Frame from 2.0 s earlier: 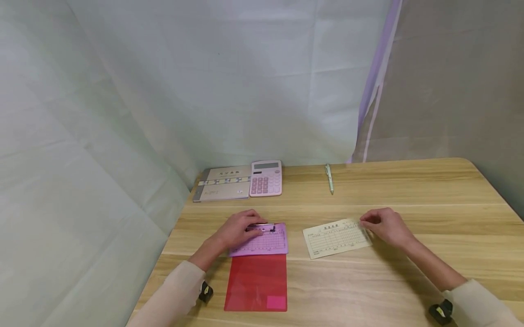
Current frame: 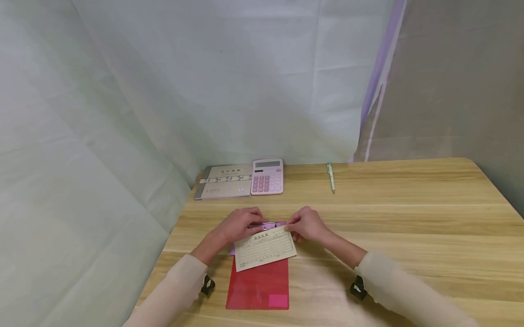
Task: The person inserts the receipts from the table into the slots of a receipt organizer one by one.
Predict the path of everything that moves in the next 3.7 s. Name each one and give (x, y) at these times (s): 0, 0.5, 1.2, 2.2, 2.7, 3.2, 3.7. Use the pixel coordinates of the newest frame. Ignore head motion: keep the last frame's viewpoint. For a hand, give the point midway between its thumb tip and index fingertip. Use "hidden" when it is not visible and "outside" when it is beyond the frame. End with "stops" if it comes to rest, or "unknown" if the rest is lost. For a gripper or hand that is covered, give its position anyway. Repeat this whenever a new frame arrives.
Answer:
cream paper receipt: (264, 249) (262, 247) (260, 240) stops

